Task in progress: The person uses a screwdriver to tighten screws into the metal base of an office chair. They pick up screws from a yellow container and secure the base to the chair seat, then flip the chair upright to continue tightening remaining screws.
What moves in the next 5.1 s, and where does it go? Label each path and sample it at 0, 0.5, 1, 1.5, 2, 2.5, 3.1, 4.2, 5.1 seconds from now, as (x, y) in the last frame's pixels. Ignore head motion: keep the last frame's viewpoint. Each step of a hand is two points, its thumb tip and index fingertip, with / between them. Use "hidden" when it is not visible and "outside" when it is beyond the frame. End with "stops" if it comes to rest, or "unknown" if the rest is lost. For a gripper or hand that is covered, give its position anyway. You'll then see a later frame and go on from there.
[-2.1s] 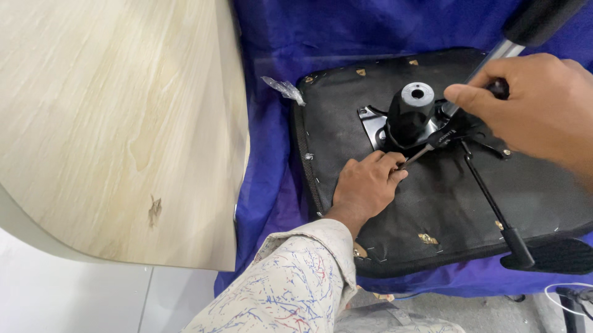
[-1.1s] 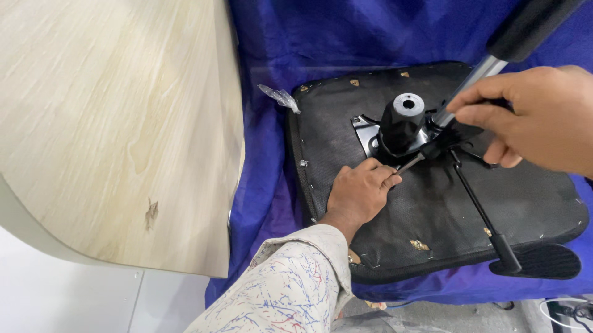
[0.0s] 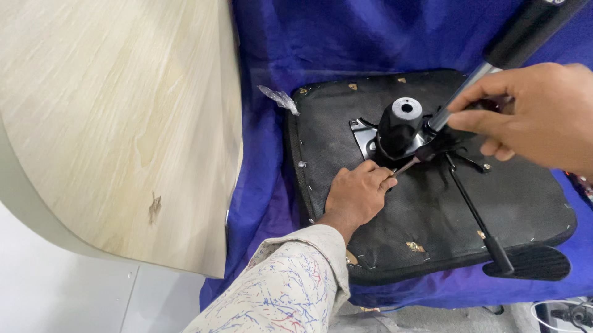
right hand: (463, 121)/(465, 116) (460, 132)/(461, 132) (479, 127)/(470, 113) (468, 152)/(448, 131) (456, 113)/(478, 132) (458, 121)/(477, 134) (466, 125)/(453, 115) (473, 118)/(460, 106) (436, 116)/(451, 116)

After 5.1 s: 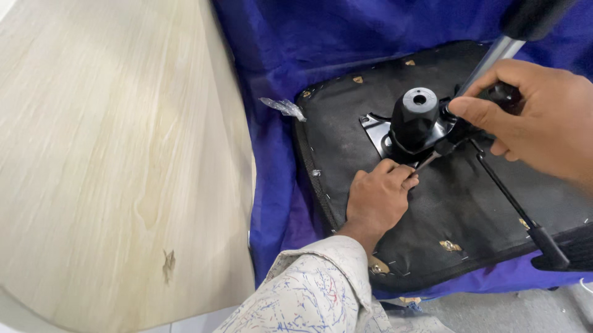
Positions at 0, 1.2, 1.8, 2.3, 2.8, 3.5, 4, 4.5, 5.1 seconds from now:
black-handled screwdriver: (461, 131) (482, 151) (470, 143) (463, 138) (459, 132) (452, 132) (447, 130) (446, 124) (440, 125)
right hand: (457, 107)/(473, 104) (484, 144)/(486, 113) (487, 136)/(489, 108) (488, 121)/(482, 104) (477, 99)/(482, 91) (464, 108)/(461, 101) (464, 110)/(451, 92) (466, 111)/(448, 87) (468, 96)/(440, 77)

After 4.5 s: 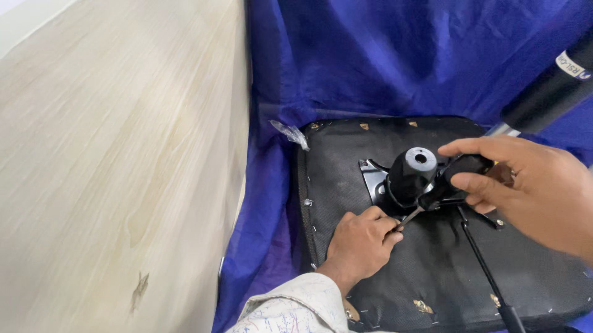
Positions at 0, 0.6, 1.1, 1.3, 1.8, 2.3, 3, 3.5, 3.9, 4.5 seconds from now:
black-handled screwdriver: (441, 190) (436, 189) (430, 184) (432, 183) (436, 186) (444, 191) (436, 185) (433, 181) (434, 183) (429, 184)
right hand: (462, 182)/(448, 156) (466, 169)/(443, 146) (462, 165)/(432, 136) (453, 172)/(444, 150) (444, 165)/(446, 159) (455, 163)/(463, 161) (443, 158)/(452, 162) (435, 152)/(443, 145) (447, 162)/(431, 141) (441, 157)/(426, 139)

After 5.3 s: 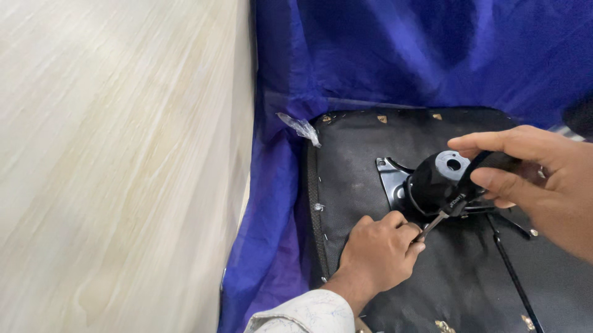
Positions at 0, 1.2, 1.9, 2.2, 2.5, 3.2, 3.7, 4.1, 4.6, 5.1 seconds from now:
black-handled screwdriver: (463, 194) (473, 200) (485, 204) (483, 207) (492, 210) (494, 224) (501, 222) (501, 229) (478, 226) (478, 230)
left hand: (422, 245)/(416, 234) (423, 243)/(418, 234) (423, 243)/(419, 234) (427, 243)/(420, 234) (425, 244)/(420, 236) (422, 249)/(420, 236) (422, 252)/(421, 236) (421, 248)/(415, 237) (418, 254)/(415, 244) (419, 255)/(414, 248)
right hand: (479, 171)/(459, 143) (493, 185)/(471, 149) (521, 191)/(497, 174) (511, 184)/(510, 188) (520, 209)/(504, 183) (532, 197)/(529, 197) (533, 190)/(550, 201) (533, 241)/(525, 206) (489, 217)/(497, 211) (478, 236)/(480, 209)

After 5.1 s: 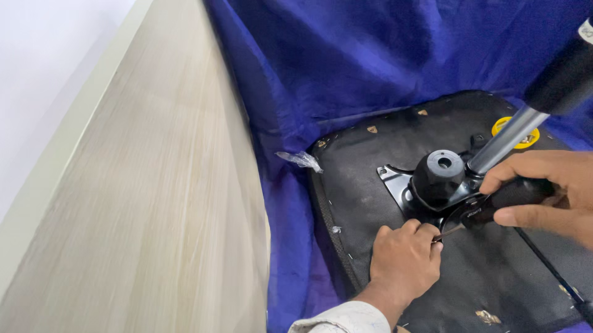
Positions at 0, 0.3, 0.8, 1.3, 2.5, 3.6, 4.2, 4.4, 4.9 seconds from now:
black-handled screwdriver: (487, 209) (496, 224) (487, 218) (503, 209) (502, 221) (486, 210) (503, 212) (501, 208) (512, 223)
right hand: (488, 214)/(483, 189) (502, 216)/(506, 203) (493, 212)/(501, 207) (516, 197)/(518, 182) (527, 233)/(504, 201) (479, 178)/(500, 190) (524, 189)/(522, 178) (504, 170)/(519, 190) (525, 234)/(501, 213)

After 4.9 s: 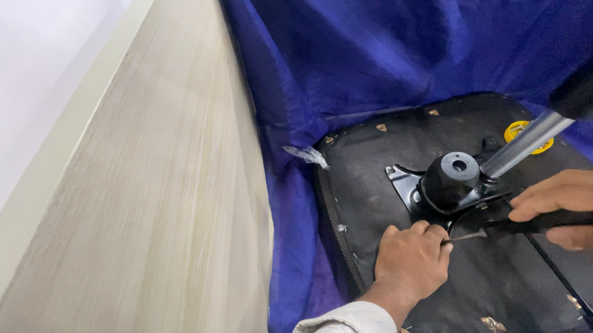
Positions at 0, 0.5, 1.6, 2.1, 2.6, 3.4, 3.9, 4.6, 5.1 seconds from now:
black-handled screwdriver: (519, 226) (516, 225) (504, 226) (500, 212) (520, 229) (511, 230) (495, 218) (499, 213) (492, 219)
left hand: (450, 245)/(441, 242) (450, 245)/(442, 240) (447, 241)/(438, 238) (448, 242)/(438, 239) (447, 243)/(439, 239) (446, 244)/(438, 241) (446, 242)/(437, 238) (440, 241)/(430, 233) (436, 240)/(428, 231)
right hand: (532, 237)/(508, 215) (527, 233)/(508, 196) (519, 234)/(499, 212) (501, 189)/(514, 199) (559, 236)/(540, 216) (547, 221)/(534, 215) (492, 214)/(497, 192) (511, 213)/(507, 197) (483, 195)/(492, 208)

